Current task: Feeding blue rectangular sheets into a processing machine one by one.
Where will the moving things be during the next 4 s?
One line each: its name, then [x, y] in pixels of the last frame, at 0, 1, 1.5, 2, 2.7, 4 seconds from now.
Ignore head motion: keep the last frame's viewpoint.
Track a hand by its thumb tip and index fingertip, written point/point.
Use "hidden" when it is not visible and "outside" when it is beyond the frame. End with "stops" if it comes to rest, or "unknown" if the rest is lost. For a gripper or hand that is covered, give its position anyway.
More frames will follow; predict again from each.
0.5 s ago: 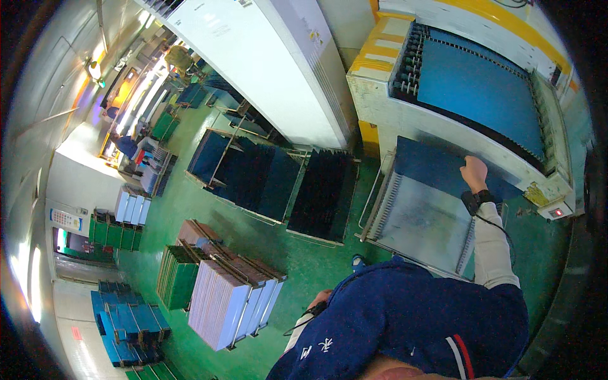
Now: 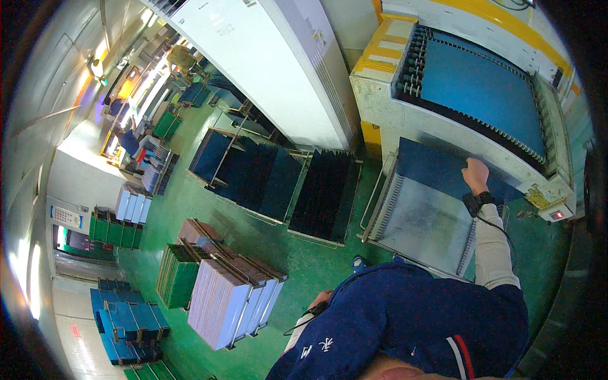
blue rectangular sheet: [450, 173] [451, 173] [451, 172] [452, 173] [452, 172] [473, 157]
right hand: [465, 170]/[469, 165] [466, 170]/[469, 165] [466, 170]/[469, 163] [467, 170]/[470, 164] [465, 170]/[469, 163] [500, 161]/[507, 150]

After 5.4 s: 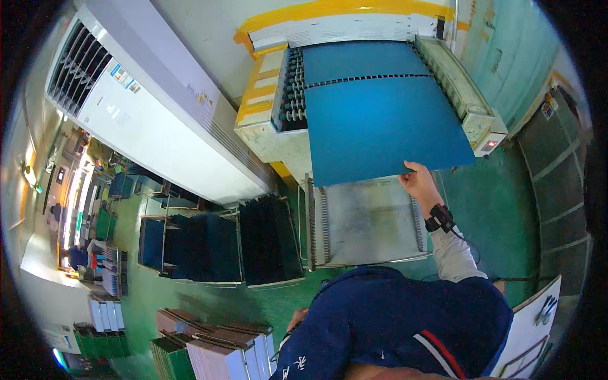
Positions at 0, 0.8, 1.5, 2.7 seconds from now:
blue rectangular sheet: [385, 126] [380, 117] [378, 112] [377, 105]
left hand: [311, 311]/[311, 311] [310, 310]/[310, 311] [310, 310]/[309, 311] [312, 289]/[313, 289]
right hand: [407, 162]/[409, 164] [397, 151]/[400, 154] [396, 146]/[397, 149] [393, 138]/[395, 140]

